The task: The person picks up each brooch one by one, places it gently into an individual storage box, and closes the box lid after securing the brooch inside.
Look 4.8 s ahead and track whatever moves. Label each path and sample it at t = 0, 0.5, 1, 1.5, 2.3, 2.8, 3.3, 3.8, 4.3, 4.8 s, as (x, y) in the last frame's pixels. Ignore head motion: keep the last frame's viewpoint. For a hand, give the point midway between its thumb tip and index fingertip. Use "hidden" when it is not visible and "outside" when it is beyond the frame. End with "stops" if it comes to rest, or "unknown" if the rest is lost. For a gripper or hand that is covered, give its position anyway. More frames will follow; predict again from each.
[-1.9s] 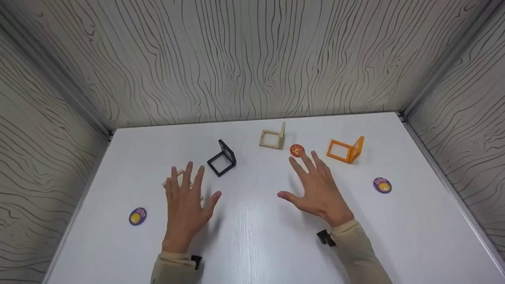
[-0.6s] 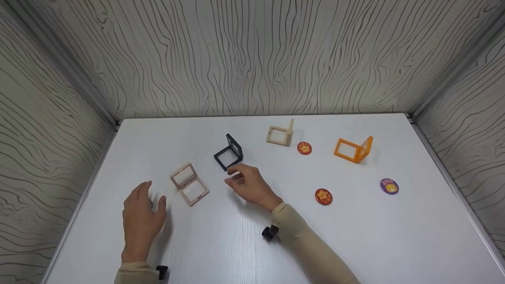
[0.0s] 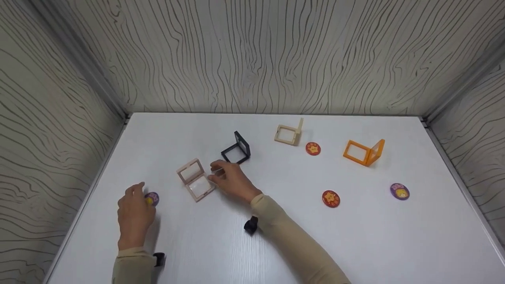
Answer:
pale pink hinged display box: (196, 181) (194, 180) (195, 183) (196, 184) (201, 184) (212, 185) (224, 186) (238, 186) (251, 186) (267, 184)
round purple and yellow brooch: (151, 200) (151, 200) (150, 200) (150, 200) (164, 199) (173, 202) (180, 202) (188, 204) (194, 205) (202, 206)
left hand: (151, 201) (152, 204) (153, 203) (154, 204) (165, 203) (174, 205) (181, 206) (189, 208) (194, 208) (201, 209)
right hand: (216, 178) (205, 178) (207, 180) (208, 181) (212, 183) (223, 185) (234, 185) (249, 186) (262, 187) (277, 186)

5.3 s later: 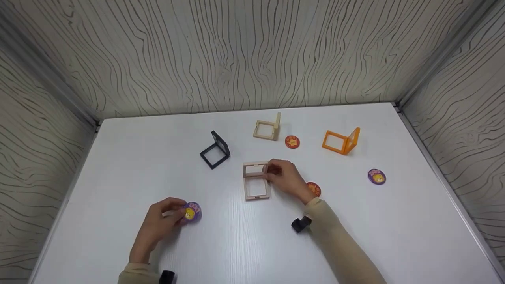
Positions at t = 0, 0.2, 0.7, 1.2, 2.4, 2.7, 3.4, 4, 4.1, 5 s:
round purple and yellow brooch: (192, 212) (194, 212) (209, 213) (213, 209) (241, 189) (246, 187) (254, 187) (258, 189) stops
left hand: (192, 215) (196, 215) (209, 215) (214, 212) (242, 192) (247, 189) (255, 190) stops

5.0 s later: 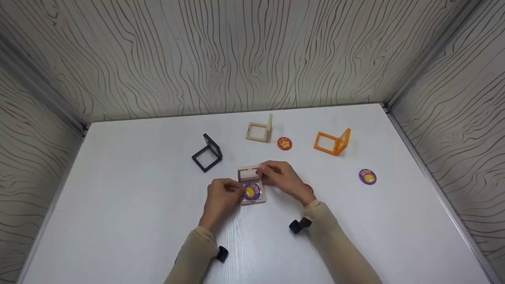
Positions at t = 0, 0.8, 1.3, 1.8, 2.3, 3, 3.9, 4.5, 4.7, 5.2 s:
right hand: (265, 176) (265, 176) (265, 178) (263, 182) (263, 189) (264, 200) (264, 204) (264, 205) (263, 205) (262, 193)

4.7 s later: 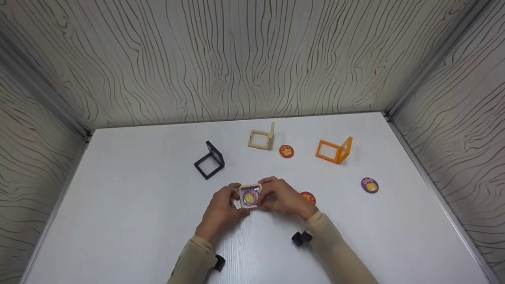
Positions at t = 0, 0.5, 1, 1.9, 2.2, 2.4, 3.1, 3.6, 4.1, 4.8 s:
orange hinged display box: (335, 151) (335, 151) (335, 151) (335, 151) (335, 151) (335, 151) (335, 151) (334, 152) (335, 155) (333, 162)
left hand: (250, 204) (248, 204) (250, 203) (294, 209) (306, 213) (309, 214) (315, 207) (312, 209) (309, 209) (304, 207)
right hand: (265, 213) (264, 201) (303, 185) (343, 178) (347, 168) (348, 167) (346, 164) (348, 166) (350, 167) (348, 171)

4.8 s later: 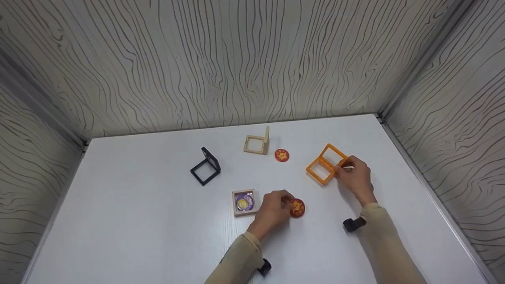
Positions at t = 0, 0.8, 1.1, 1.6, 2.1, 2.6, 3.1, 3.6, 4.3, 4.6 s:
orange hinged display box: (327, 165) (321, 182) (315, 187) (310, 193) (305, 198) (298, 201) stops
right hand: (343, 173) (335, 184) (329, 189) (324, 194) (317, 197) (312, 200) (309, 202) stops

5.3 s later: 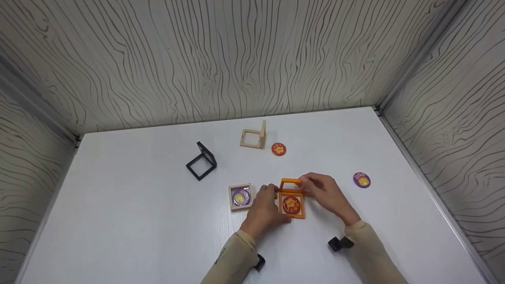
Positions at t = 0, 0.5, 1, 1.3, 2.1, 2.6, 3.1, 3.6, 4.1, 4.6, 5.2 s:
round red brooch with yellow star: (291, 205) (291, 205) (291, 205) (291, 205) (291, 199) (292, 192) stops
left hand: (293, 210) (293, 210) (293, 209) (293, 209) (291, 205) (290, 199) (288, 198) (281, 198) (234, 170) (202, 156) (206, 159)
right hand: (305, 187) (304, 192) (304, 201) (302, 208) (300, 214) (300, 209) (300, 207) (301, 208) (302, 205) (323, 195) (340, 190)

